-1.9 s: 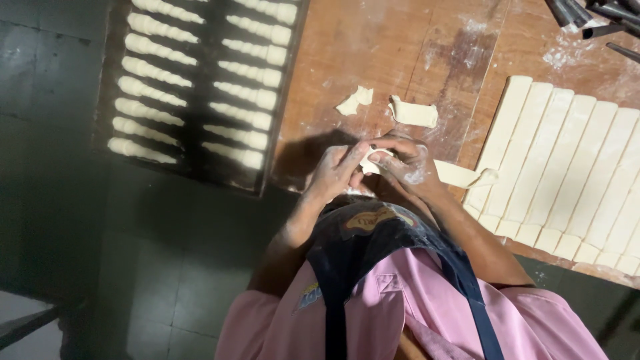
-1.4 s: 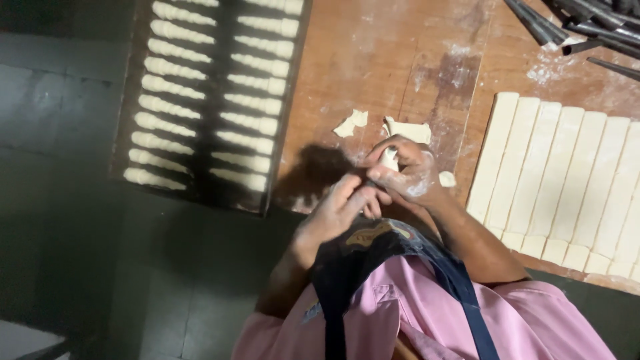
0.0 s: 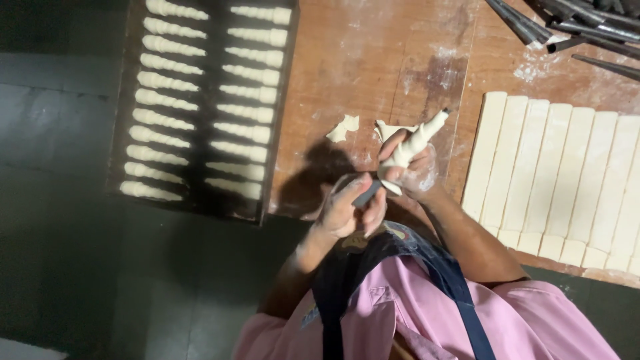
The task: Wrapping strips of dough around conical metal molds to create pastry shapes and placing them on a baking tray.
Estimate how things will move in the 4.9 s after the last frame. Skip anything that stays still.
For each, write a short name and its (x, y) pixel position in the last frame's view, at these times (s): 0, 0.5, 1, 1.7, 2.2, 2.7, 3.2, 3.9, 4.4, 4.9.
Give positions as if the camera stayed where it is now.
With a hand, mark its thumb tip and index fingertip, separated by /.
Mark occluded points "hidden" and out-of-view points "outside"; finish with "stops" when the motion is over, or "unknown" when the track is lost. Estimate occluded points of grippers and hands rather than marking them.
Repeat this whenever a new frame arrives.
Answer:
conical metal mold: (400, 160) (404, 140) (412, 137) (420, 134) (414, 131) (397, 130) (402, 141) (336, 140) (323, 136) (320, 145)
dough strip: (412, 146) (414, 131) (414, 136) (420, 134) (414, 131) (397, 130) (397, 143) (337, 148) (325, 139) (321, 147)
left hand: (367, 179)/(372, 193) (371, 181)/(365, 174) (354, 168)/(376, 190) (358, 161)/(372, 172) (370, 169)/(368, 156) (376, 176)/(356, 163) (344, 156)/(365, 166) (359, 177)/(355, 153) (348, 167)/(347, 146) (353, 177)/(358, 147)
right hand: (390, 173)/(385, 153) (382, 160)/(388, 140) (374, 174)/(380, 144) (375, 170)/(377, 140) (385, 160)/(380, 135) (386, 146)/(373, 140) (369, 179)/(362, 148) (363, 175)/(370, 168) (370, 157)/(364, 136) (381, 148)/(359, 125)

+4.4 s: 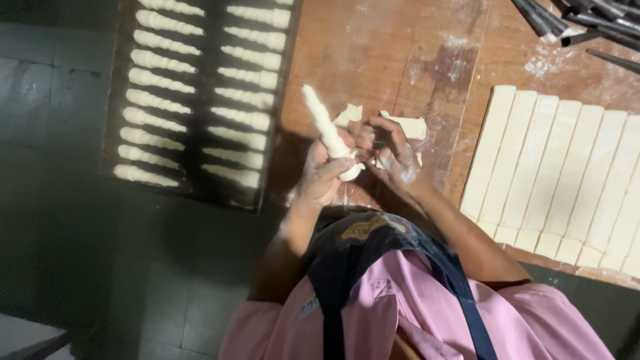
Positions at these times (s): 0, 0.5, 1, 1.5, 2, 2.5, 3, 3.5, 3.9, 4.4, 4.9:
conical metal mold: (329, 132) (330, 144) (299, 153) (214, 179) (222, 174) (222, 171) (251, 169) stops
dough strip: (331, 135) (331, 146) (301, 154) (215, 179) (223, 174) (222, 170) (252, 169) stops
conical metal mold: hidden hidden hidden hidden hidden hidden hidden outside (411, 83) (414, 134) (395, 109)
left hand: (350, 163)/(350, 142) (356, 174)/(363, 143) (315, 178)/(287, 137) (212, 167)/(200, 159) (233, 165)/(226, 169) (232, 173)/(232, 172) (270, 154)/(262, 145) (381, 133)/(376, 124) (414, 118)/(408, 105) (403, 152)/(399, 132) (411, 116)/(409, 115)
right hand: (373, 153)/(367, 131) (386, 145)/(363, 120) (353, 172)/(358, 156) (298, 187)/(299, 175) (289, 188)/(289, 176) (289, 175)/(293, 174) (403, 143)/(408, 137) (525, 16)/(539, 1) (435, 108)/(437, 102) (514, 83)/(518, 62) (526, 129)/(533, 117)

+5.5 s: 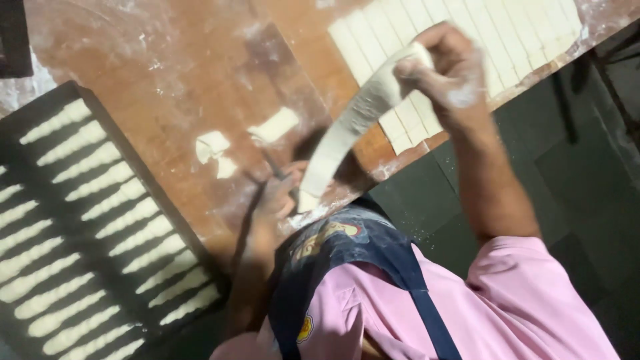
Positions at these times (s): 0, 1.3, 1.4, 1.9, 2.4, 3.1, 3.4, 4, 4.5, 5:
conical metal mold: (277, 170) (258, 177) (264, 178) (260, 200) (256, 224) (221, 219) (248, 208) (264, 210) (263, 193) (203, 223)
dough strip: (350, 122) (315, 145) (316, 146) (363, 117) (363, 142) (370, 144) (375, 141) (374, 137) (384, 134) (204, 179)
left hand: (301, 177)/(318, 165) (282, 192)/(279, 175) (282, 194)/(281, 180) (240, 249)/(248, 238) (274, 234)/(275, 215) (242, 226)/(212, 215) (249, 223)/(244, 209) (258, 203)/(271, 195) (275, 213)/(255, 199) (206, 258)/(214, 239)
right hand: (400, 66)/(408, 56) (299, 176)/(295, 170) (294, 187)/(290, 174) (492, 36)/(488, 35) (300, 218)/(268, 194) (273, 212)/(268, 204) (268, 195)/(268, 189) (277, 197)/(264, 187) (258, 180)/(256, 163) (197, 238)/(165, 211)

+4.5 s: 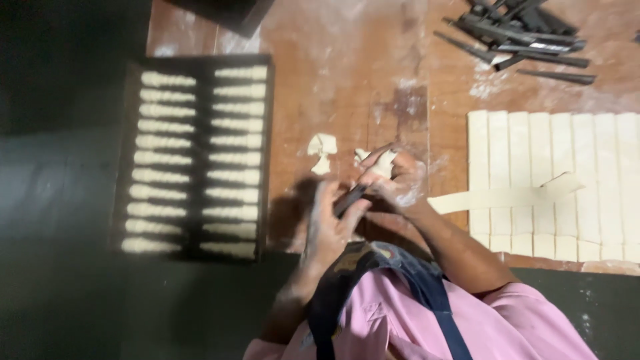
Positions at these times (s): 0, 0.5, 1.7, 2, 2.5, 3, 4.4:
conical metal mold: (361, 188) (324, 173) (366, 170) (376, 157) (385, 150) (388, 147) (405, 151)
dough strip: (475, 200) (336, 153) (375, 152) (382, 148) (393, 142) (393, 143) (406, 151)
left hand: (366, 202)/(356, 186) (308, 200)/(315, 195) (334, 195)/(351, 215) (334, 198)/(354, 212) (341, 196)/(346, 182) (340, 191)/(348, 190) (356, 176)/(359, 172)
right hand: (361, 180)/(365, 168) (323, 174)/(315, 148) (355, 191)/(350, 162) (361, 185)/(357, 156) (359, 187)/(358, 161) (357, 184)/(357, 159) (370, 173)/(366, 159)

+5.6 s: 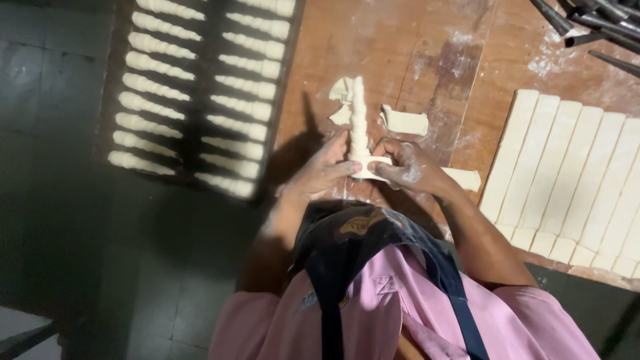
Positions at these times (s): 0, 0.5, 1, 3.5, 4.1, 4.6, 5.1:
conical metal mold: (359, 130) (328, 128) (315, 151) outside stops
dough strip: (360, 138) (329, 131) (317, 150) outside stops
conical metal mold: (550, 16) (550, 16) (550, 16) outside (333, 96) (300, 117) (321, 88)
short dough strip: hidden (436, 182) (436, 182) (436, 182) (436, 182) (389, 116) (380, 117)
left hand: (363, 167)/(366, 130) (344, 161)/(343, 141) (347, 184)/(353, 147) (226, 62)/(223, 72) (343, 115)/(341, 101) (313, 122)/(305, 114) (316, 109)/(313, 91)
right hand: (371, 170)/(376, 167) (368, 164)/(369, 149) (364, 158)/(341, 135) outside (371, 132)/(369, 119) (363, 107)/(372, 100) (349, 89)/(348, 84)

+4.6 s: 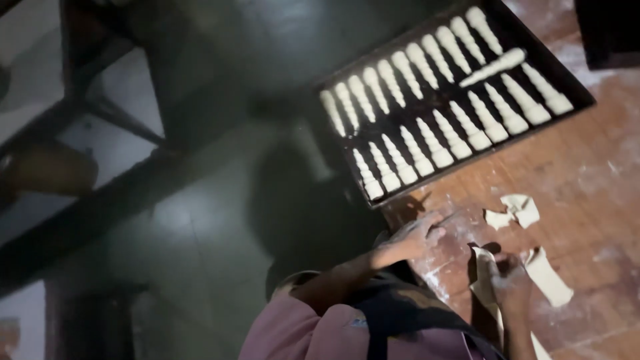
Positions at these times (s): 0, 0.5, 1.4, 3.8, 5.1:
conical metal mold: (440, 222) (487, 231) (512, 271) (597, 276) (609, 314)
short dough strip: (487, 280) (489, 277) (477, 271) hidden (598, 308)
left hand: (444, 233)/(442, 222) (469, 238)/(477, 226) (512, 261)/(500, 275) (562, 289)/(572, 264) (511, 271)/(499, 296)
right hand: (485, 259)/(496, 262) (503, 251)/(505, 247) (516, 277)/(518, 263) outside (537, 304)/(554, 276)

